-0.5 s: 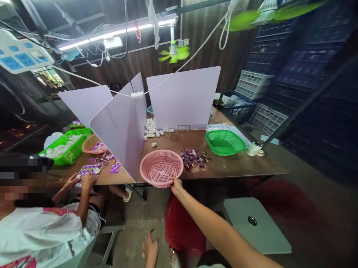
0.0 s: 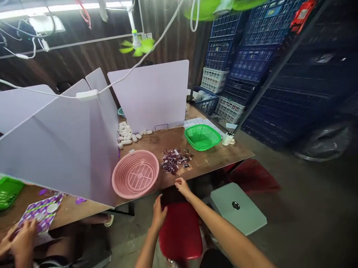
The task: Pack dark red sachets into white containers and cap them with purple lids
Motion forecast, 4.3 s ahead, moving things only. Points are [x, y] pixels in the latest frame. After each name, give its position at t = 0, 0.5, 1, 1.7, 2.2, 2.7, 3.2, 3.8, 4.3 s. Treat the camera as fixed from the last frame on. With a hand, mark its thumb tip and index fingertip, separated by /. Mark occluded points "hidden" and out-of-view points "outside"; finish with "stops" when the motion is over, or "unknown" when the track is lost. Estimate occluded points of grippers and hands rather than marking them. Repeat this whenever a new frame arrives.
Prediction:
large bunch of dark red sachets: [176, 160] [172, 162] [168, 157] [171, 157] [170, 152] [200, 137] [203, 141] stops
left hand: [164, 208]/[162, 194] [178, 171]/[167, 159] [176, 158]/[167, 152] [173, 151]/[169, 148] [171, 145]/[169, 143] unknown
right hand: [173, 180]/[173, 180] [185, 158]/[183, 152] [173, 150]/[171, 149] [175, 161]/[175, 151] [171, 148]/[169, 144] [198, 135]/[199, 131] [174, 160]/[173, 152] [172, 158]/[168, 154] [177, 148]/[177, 150]

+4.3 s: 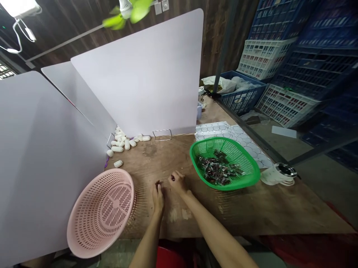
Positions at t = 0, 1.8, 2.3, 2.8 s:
green plastic basket: [224, 163] hidden [228, 106] [228, 106]
small white container: hidden [210, 138] [208, 136] [176, 151]
left hand: [159, 185]/[160, 181] [193, 189]/[187, 180] [194, 190]/[189, 180] [200, 192]/[191, 182]

